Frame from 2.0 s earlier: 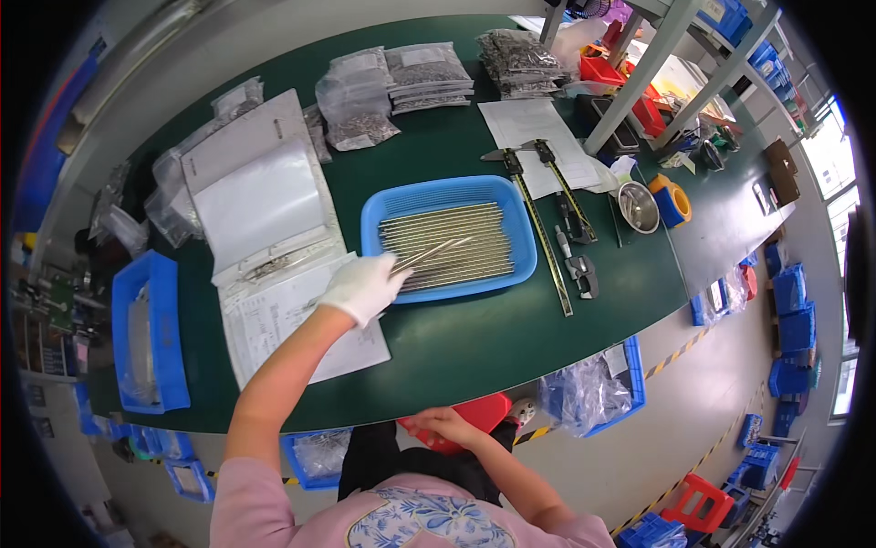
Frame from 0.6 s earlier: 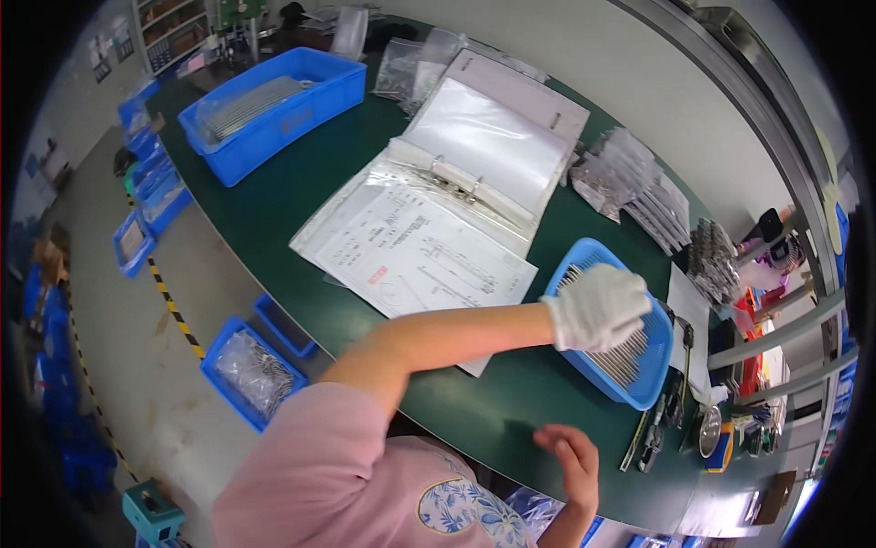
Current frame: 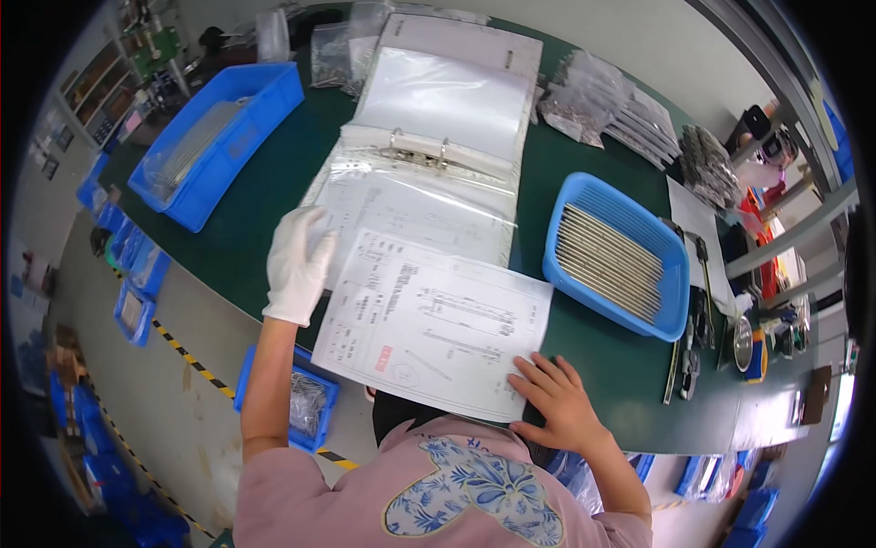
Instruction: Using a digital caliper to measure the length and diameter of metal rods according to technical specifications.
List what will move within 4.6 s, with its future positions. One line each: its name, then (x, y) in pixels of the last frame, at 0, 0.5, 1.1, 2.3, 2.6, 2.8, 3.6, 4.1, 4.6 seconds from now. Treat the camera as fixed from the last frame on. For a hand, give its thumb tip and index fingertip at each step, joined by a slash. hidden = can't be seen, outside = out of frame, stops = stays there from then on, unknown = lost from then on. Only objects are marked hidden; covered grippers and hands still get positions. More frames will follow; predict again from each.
technical drawing sheet with red stamp: (435, 325) (546, 379) (564, 385) (564, 385) (562, 386) (551, 386) (589, 271) (573, 279) (569, 277)
white glove: hidden hidden (447, 354) (715, 379) stops
left hand: (326, 233)/(315, 212) (431, 298)/(430, 255) (487, 328)/(494, 329) (473, 270)/(456, 261) (463, 258)/(454, 258) (456, 256)/(454, 256) (468, 265)/(462, 264) (473, 273)/(465, 271) (468, 268)/(462, 264)
right hand: (516, 425)/(515, 378) (599, 435)/(618, 401) (470, 368)/(491, 304) (637, 396)/(649, 387) (603, 406)/(636, 388) (621, 419)/(635, 413) (695, 335)/(699, 320) (673, 310)/(668, 299) (670, 322)/(660, 304)

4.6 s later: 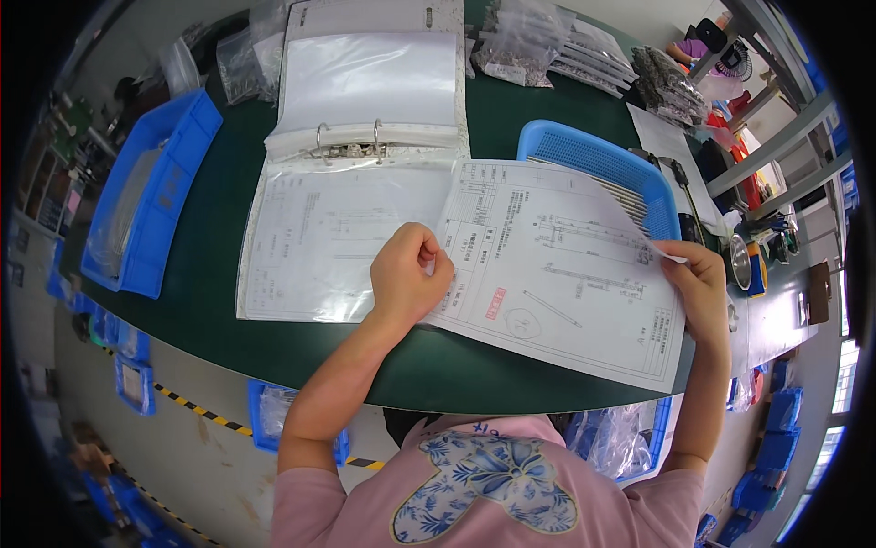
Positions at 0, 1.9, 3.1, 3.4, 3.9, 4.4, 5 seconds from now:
technical drawing sheet with red stamp: (554, 267) (545, 227) (489, 229) (463, 227) (399, 232) (348, 241) (343, 243)
left hand: (437, 253)/(430, 251) (441, 314)/(430, 215) (450, 306)/(460, 230) (451, 300)/(458, 228) (450, 298)/(463, 224) (461, 296)/(468, 224) (465, 296)/(473, 229)
right hand: (667, 265)/(653, 248) (628, 188)/(617, 182) (568, 188)/(565, 174) (531, 187)/(529, 177) (481, 196)/(483, 182) (467, 251)/(462, 224) (468, 250)/(459, 245)

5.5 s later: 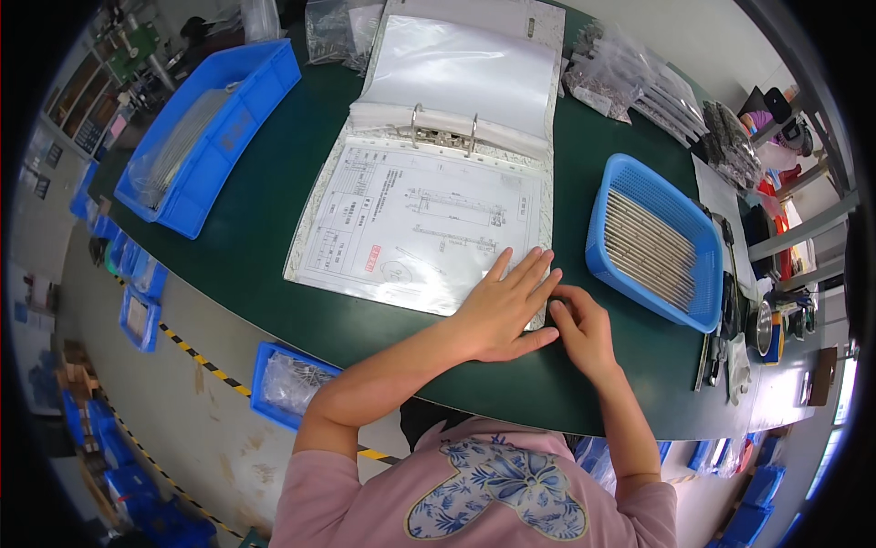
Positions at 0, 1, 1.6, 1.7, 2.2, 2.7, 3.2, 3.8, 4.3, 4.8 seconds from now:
white glove: (739, 367) (739, 367) (739, 367) (739, 367) (739, 367) (745, 375) (645, 349) (639, 341) (608, 354) (601, 293)
left hand: (550, 338)/(554, 271) (543, 336)/(554, 285) (564, 322)/(585, 287) (594, 300)/(612, 268) (588, 317)/(609, 279) (622, 334)/(647, 300) (630, 423)/(644, 411) (638, 357)/(662, 336) (649, 322)/(648, 349) (644, 253)/(689, 236)
right hand: (556, 305)/(552, 294) (551, 332)/(550, 322) (683, 369)/(684, 362) (693, 346)/(694, 339) (715, 323)/(719, 321) (762, 366)/(756, 366) (635, 377)/(642, 364) (630, 374)/(630, 373) (566, 404)/(568, 402) (538, 392)/(541, 374)

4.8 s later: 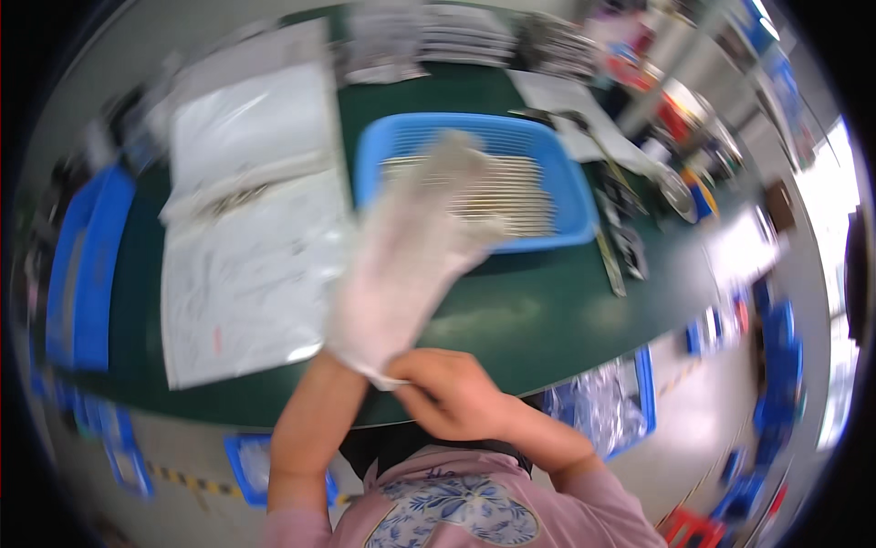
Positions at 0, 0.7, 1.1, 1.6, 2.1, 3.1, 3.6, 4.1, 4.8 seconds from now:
metal rod: hidden hidden hidden (483, 167) (481, 162) (507, 152) (309, 147) (293, 368) (307, 384)
black and yellow digital caliper: (597, 144) (597, 144) (597, 144) (597, 144) (608, 144) (710, 173) (643, 265) (449, 390) (397, 389)
white glove: (408, 260) (412, 257) (357, 209) hidden hidden hidden hidden hidden hidden
left hand: (385, 195)/(451, 143) (401, 127)/(475, 143) (303, 87)/(393, 62) (462, 167)/(462, 159) (470, 173)/(474, 163) (496, 157)/(502, 154) (320, 92)/(317, 170) (262, 340)/(325, 357) (277, 367)/(329, 371)
right hand: (402, 391)/(389, 373) (431, 374)/(423, 361) (356, 394)/(361, 380) (553, 222)/(556, 205) (612, 165)/(624, 160) (714, 185)/(720, 184) (627, 284)/(667, 270) (464, 396)/(470, 359) (428, 360)/(425, 345)

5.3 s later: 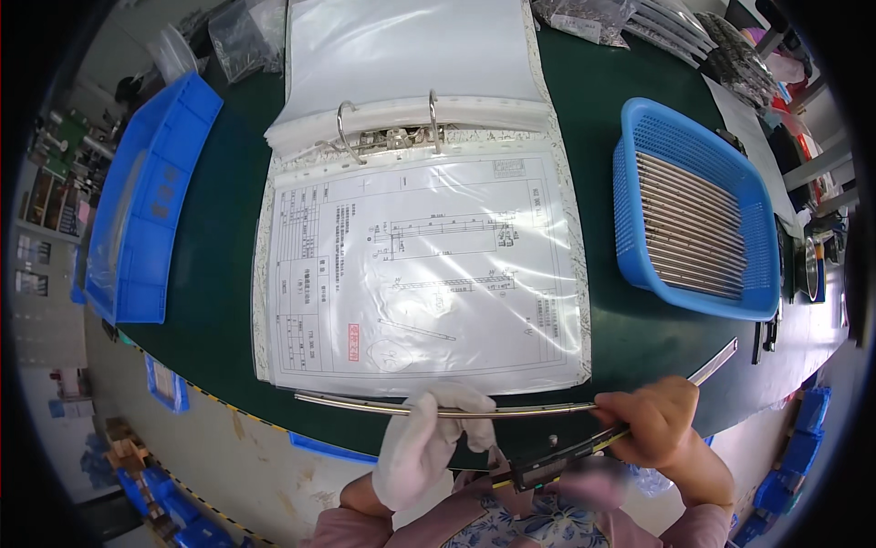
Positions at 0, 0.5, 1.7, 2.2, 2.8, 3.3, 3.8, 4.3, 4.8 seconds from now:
metal rod: (452, 412) (426, 415) (413, 413) (413, 401) (411, 396) (406, 405) (409, 405) (420, 412) (420, 409)
black and yellow digital caliper: (591, 447) (566, 450) (548, 466) (620, 439) (657, 438) (638, 428) (672, 408) (685, 388) (681, 362)
left hand: (410, 393)/(482, 397) (451, 404)/(498, 403) (449, 412)/(490, 408) (405, 392)/(454, 386) (414, 384)/(459, 381) (428, 392)/(451, 385) (417, 394)/(444, 391) (447, 399)/(474, 396) (428, 393)/(474, 390)
right hand: (599, 408)/(608, 397) (572, 413)/(579, 406) (577, 421)/(562, 412) (595, 455)/(648, 410) (639, 443)/(705, 384) (640, 440)/(669, 401) (650, 424)/(713, 400) (658, 400)/(716, 373) (660, 384)/(708, 364)

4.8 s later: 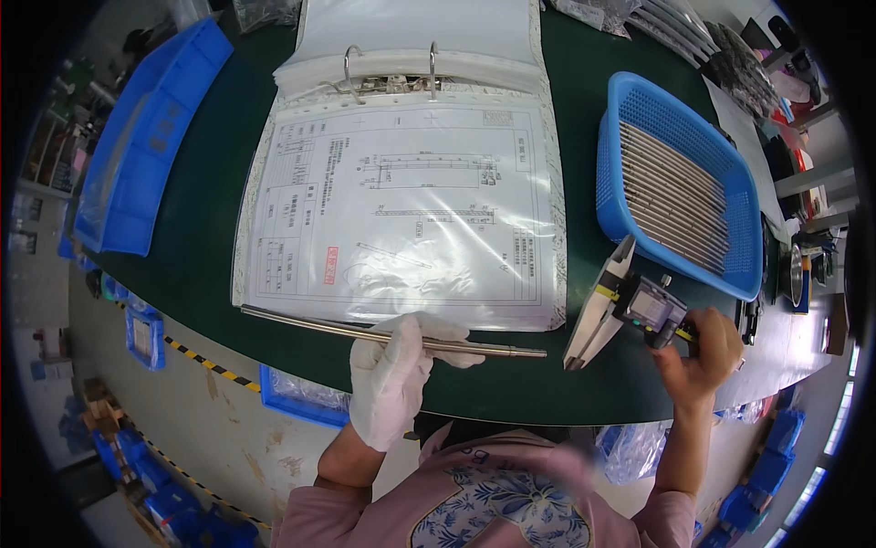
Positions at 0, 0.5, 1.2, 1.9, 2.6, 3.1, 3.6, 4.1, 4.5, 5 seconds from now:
metal rod: (394, 338) (397, 340) (409, 329) (419, 321) (417, 324) (415, 322) (416, 322) (431, 325) (446, 334) (445, 333)
black and yellow digital caliper: (662, 318) (642, 328) (615, 323) (604, 318) (595, 315) (595, 316) (592, 317) (603, 314) (621, 324) (625, 324)
left hand: (403, 321)/(451, 325) (425, 329)/(462, 329) (439, 310)/(473, 327) (417, 306)/(456, 311) (423, 318)/(460, 318) (422, 316)/(458, 318) (417, 314)/(455, 315) (434, 329)/(450, 305) (472, 344)/(480, 329) (477, 345)/(485, 329)
right hand: (640, 342)/(689, 332) (623, 357)/(665, 320) (614, 349)/(648, 301) (599, 367)/(615, 327) (618, 341)/(642, 283) (615, 345)/(641, 283) (603, 346)/(639, 302) (610, 348)/(643, 308) (622, 353)/(654, 318) (628, 350)/(659, 294)

